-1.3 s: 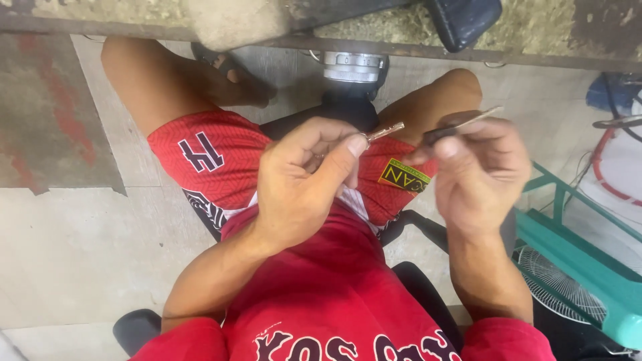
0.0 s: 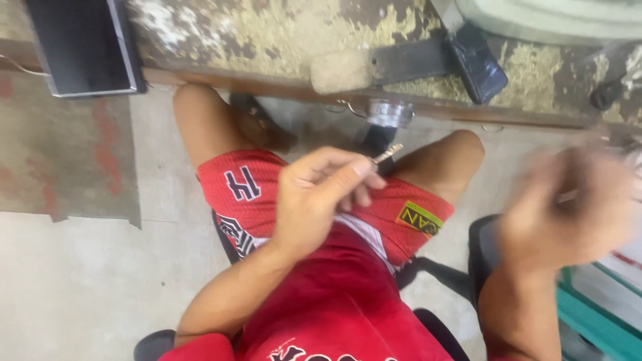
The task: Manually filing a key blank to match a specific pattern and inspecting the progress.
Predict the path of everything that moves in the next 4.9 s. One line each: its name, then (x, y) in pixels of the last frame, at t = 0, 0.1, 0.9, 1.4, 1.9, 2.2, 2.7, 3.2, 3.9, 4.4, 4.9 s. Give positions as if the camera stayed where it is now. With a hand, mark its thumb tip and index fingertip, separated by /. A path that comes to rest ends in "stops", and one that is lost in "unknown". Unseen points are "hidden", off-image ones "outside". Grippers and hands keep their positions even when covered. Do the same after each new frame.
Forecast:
small metal key blank: (384, 154) (409, 166) (405, 162) (422, 170) (412, 206) (417, 202) (415, 199) (408, 192) (394, 195) (395, 190) (395, 185)
metal lock cylinder: hidden hidden outside (348, 194) (376, 197) (383, 193) (392, 196) (389, 190) (390, 193) (377, 191) (383, 187)
left hand: (365, 167)/(371, 167) (393, 173)/(396, 170) outside (351, 226)/(357, 175) (400, 195)/(395, 187) (408, 182)/(395, 177) (413, 196)/(397, 175) (413, 193)/(396, 170) (405, 170)/(394, 166) (390, 201)/(384, 189) (388, 173)/(382, 175)
right hand: (558, 151)/(573, 153) (394, 187)/(414, 168) (410, 169)/(413, 164) (431, 175)/(432, 172) (430, 209)/(425, 205) (430, 209)/(427, 203) (429, 200)/(414, 198) (415, 196)/(411, 192) (405, 186)/(400, 211) (403, 194)/(398, 194) (404, 178)/(414, 203)

